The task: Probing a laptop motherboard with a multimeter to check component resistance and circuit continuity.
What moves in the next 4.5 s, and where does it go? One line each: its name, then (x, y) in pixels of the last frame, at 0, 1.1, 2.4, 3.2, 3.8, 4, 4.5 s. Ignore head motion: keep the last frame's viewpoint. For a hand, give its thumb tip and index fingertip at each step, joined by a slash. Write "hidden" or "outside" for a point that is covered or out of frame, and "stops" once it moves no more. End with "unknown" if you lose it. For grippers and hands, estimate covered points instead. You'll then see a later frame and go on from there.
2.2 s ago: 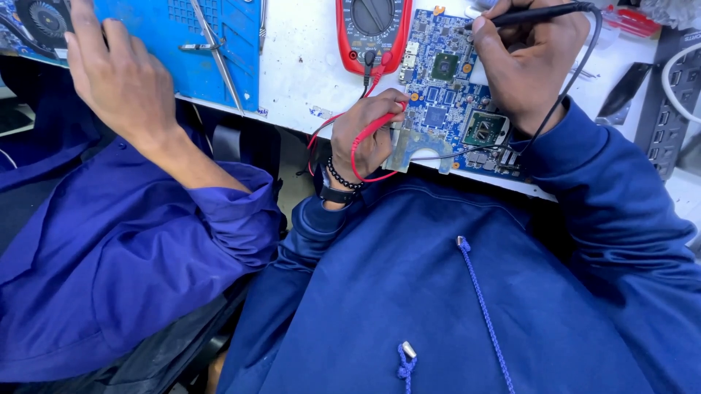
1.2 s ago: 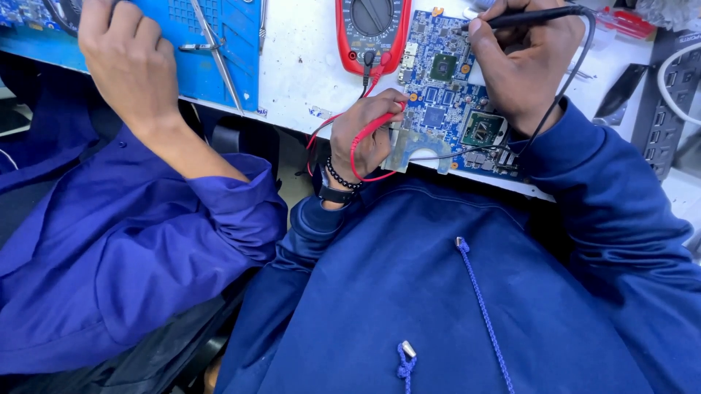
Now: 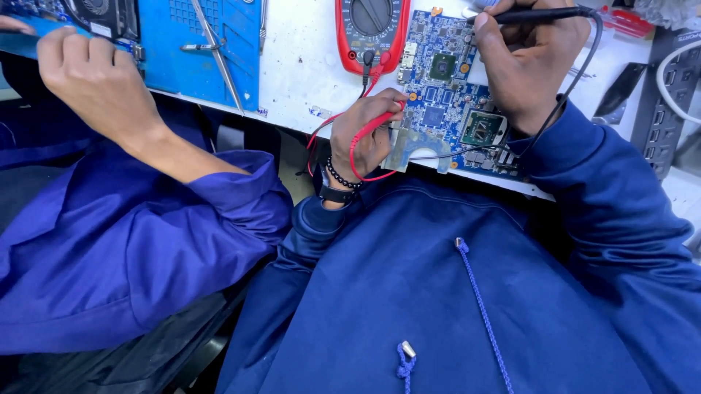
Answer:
black multimeter probe: (524, 15) (527, 17) (534, 19) (555, 17) (538, 14) (530, 17) (527, 21)
red multimeter probe: (379, 120) (437, 142) (474, 183) (479, 152) (377, 138) stops
left hand: (381, 109)/(397, 106) (440, 121)/(451, 121) (470, 178)/(471, 163) (460, 129)/(466, 136) (385, 127)/(394, 130) (385, 119)/(392, 120) (375, 121)/(388, 118)
right hand: (480, 9)/(490, 13) (487, 6)/(498, 12) (489, 7)/(502, 9) (511, 9)/(521, 3) (497, 15)/(506, 17) (484, 18)/(498, 24) (482, 14)/(498, 19)

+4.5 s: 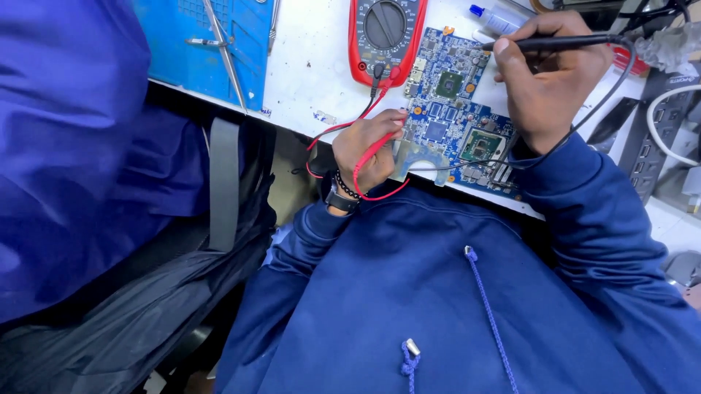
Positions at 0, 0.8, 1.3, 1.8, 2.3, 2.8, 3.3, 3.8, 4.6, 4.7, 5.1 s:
right hand: (501, 31)/(516, 38) (498, 44)/(510, 49) (498, 39)/(507, 49) (497, 40)/(507, 48) (498, 38)/(506, 49) (496, 39)/(506, 48) (495, 37)/(505, 47) (496, 37)/(505, 48) (508, 28)/(516, 39) stops

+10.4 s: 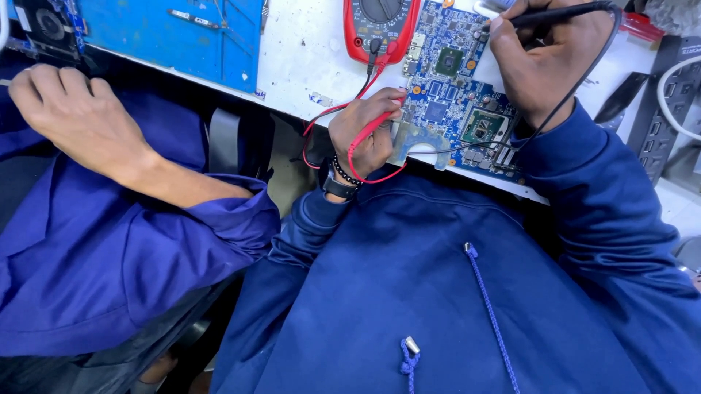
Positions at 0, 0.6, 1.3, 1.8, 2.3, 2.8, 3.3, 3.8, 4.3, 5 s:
right hand: (499, 6)/(509, 18) (497, 7)/(508, 17) (491, 14)/(506, 23) stops

